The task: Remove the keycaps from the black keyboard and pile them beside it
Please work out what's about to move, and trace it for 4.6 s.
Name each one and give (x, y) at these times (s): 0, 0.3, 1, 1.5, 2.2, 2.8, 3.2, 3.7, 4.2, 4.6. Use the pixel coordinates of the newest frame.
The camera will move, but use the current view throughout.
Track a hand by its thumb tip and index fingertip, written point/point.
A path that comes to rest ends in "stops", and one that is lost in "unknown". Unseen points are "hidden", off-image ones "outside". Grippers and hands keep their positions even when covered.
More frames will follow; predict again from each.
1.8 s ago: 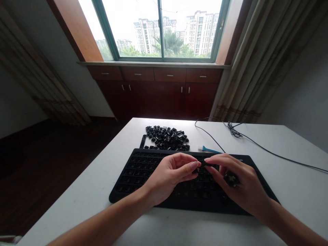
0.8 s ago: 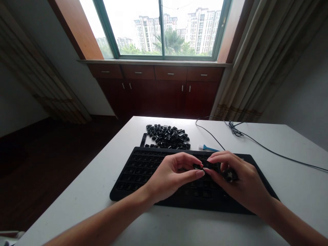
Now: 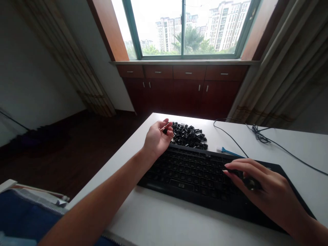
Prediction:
black screwdriver: (250, 182) (248, 182) (217, 176) (184, 163) (187, 165) (191, 155) (182, 136) (175, 139) (192, 138) (206, 155)
black keycap: (227, 169) (224, 166) (199, 169) (173, 158) (172, 161) (168, 162) (168, 162) (168, 162) (168, 162) hidden
black keycap: (165, 131) (154, 127) hidden hidden hidden hidden hidden hidden hidden hidden
left hand: (167, 125)/(167, 121) (155, 119)/(155, 116) (159, 118)/(160, 117) (160, 118)/(160, 117) (162, 120)/(162, 118) (163, 120)/(163, 118) (158, 123)/(156, 118) (161, 125)/(159, 116) (169, 116)/(176, 121) (190, 138)/(192, 149)
right hand: (233, 176)/(228, 167) (233, 177)/(226, 166) (207, 176)/(204, 170) (177, 163)/(174, 160) (179, 165)/(173, 158) (173, 152)/(181, 162) (160, 128)/(174, 152) (158, 134)/(171, 154) (171, 134)/(183, 150) (192, 153)/(192, 142)

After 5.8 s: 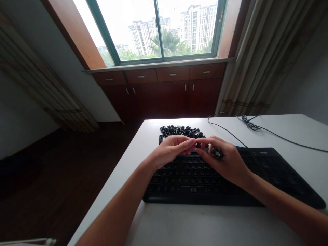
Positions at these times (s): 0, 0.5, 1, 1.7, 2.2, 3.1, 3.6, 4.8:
black screwdriver: (217, 153) (220, 152) (218, 156) (217, 153) (213, 153) (214, 156) (214, 156) (178, 203)
black keycap: (198, 145) (198, 158) (199, 168) (197, 156) (197, 154) (196, 151) (196, 150) (163, 191)
left hand: (195, 141)/(199, 146) (192, 139)/(194, 144) (193, 141)/(195, 144) (195, 144)/(195, 154) (196, 152)/(198, 151) (192, 149)/(197, 146) (192, 148)/(196, 145) (167, 131)/(166, 138)
right hand: (199, 152)/(195, 143) (201, 162)/(193, 153) (201, 176)/(193, 165) (195, 166)/(196, 156) (196, 159)/(196, 151) (200, 156)/(195, 148) (200, 156)/(195, 147) (175, 197)/(165, 201)

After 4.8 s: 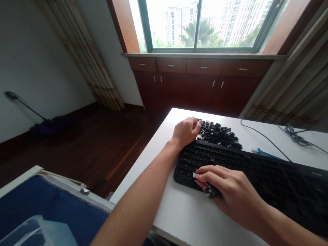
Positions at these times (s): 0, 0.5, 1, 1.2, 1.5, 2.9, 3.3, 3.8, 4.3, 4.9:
black screwdriver: (211, 191) (212, 191) (213, 187) (213, 187) (212, 186) (214, 188) (213, 188) (224, 156) (212, 155) (274, 176)
right hand: (207, 184)/(198, 184) (207, 185)/(198, 184) (209, 184)/(197, 182) (209, 185)/(198, 182) (205, 184)/(198, 183) (211, 182)/(197, 181) (202, 182)/(198, 180) (190, 146)/(211, 178) (182, 151)/(203, 175) (253, 168)/(265, 177)

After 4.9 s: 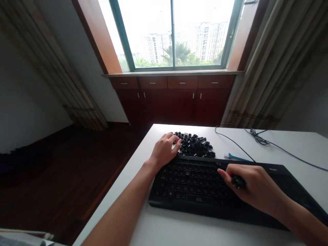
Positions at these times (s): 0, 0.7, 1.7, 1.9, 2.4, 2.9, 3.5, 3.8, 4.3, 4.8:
black screwdriver: (238, 182) (229, 178) (227, 180) (227, 179) (237, 174) (233, 175) (275, 170) (279, 177) (280, 178) (287, 178)
black keycap: hidden hidden hidden (194, 144) (220, 154) (221, 162) (255, 164) (256, 165) (256, 167) (261, 171)
left hand: (180, 141)/(180, 143) (193, 149)/(195, 145) (192, 148)/(194, 149) (194, 146)/(196, 145) (219, 161)/(217, 152) (220, 169)/(218, 160) (236, 198)/(239, 188) (234, 195)/(237, 187) stops
right hand: (221, 176)/(233, 183) (225, 170)/(226, 175) (221, 172)/(223, 177) (222, 172)/(222, 174) (227, 166)/(222, 151) (224, 171)/(220, 158) (260, 171)/(254, 164) (267, 182)/(253, 165) (268, 180)/(255, 171) (270, 182)/(262, 174)

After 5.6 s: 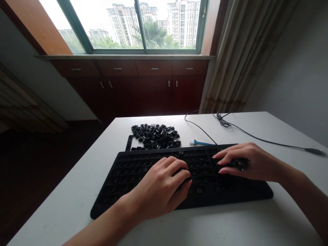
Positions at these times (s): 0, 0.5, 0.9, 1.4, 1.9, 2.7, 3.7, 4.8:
black screwdriver: (239, 164) (239, 167) (236, 167) (222, 172) (233, 153) (234, 158) (238, 160) (236, 163)
black keycap: (215, 160) (214, 161) (214, 160) (203, 166) (214, 151) (215, 151) (216, 155) (215, 159)
right hand: (225, 174)/(222, 168) (224, 176)/(226, 175) (221, 176)/(214, 163) (211, 169)/(202, 162) (220, 155)/(214, 151) (222, 162)/(214, 150) (224, 170)/(221, 162) (223, 174)/(219, 167)

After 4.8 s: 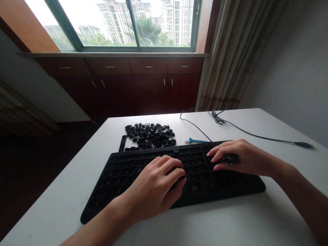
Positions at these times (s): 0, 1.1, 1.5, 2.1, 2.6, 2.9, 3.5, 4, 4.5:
black screwdriver: (230, 159) (234, 154) (244, 134) (245, 135) (228, 143) (227, 142) (224, 156) (232, 144) (252, 137)
black keycap: (210, 156) hidden hidden hidden hidden hidden hidden (214, 153) (233, 145)
right hand: (218, 171)/(214, 164) (217, 157)/(227, 162) (230, 127)/(229, 135) (216, 129)/(236, 154) (213, 135)/(229, 159) (210, 136)/(225, 157) (216, 175)/(209, 159) (218, 157)/(216, 152) (237, 147)/(234, 147)

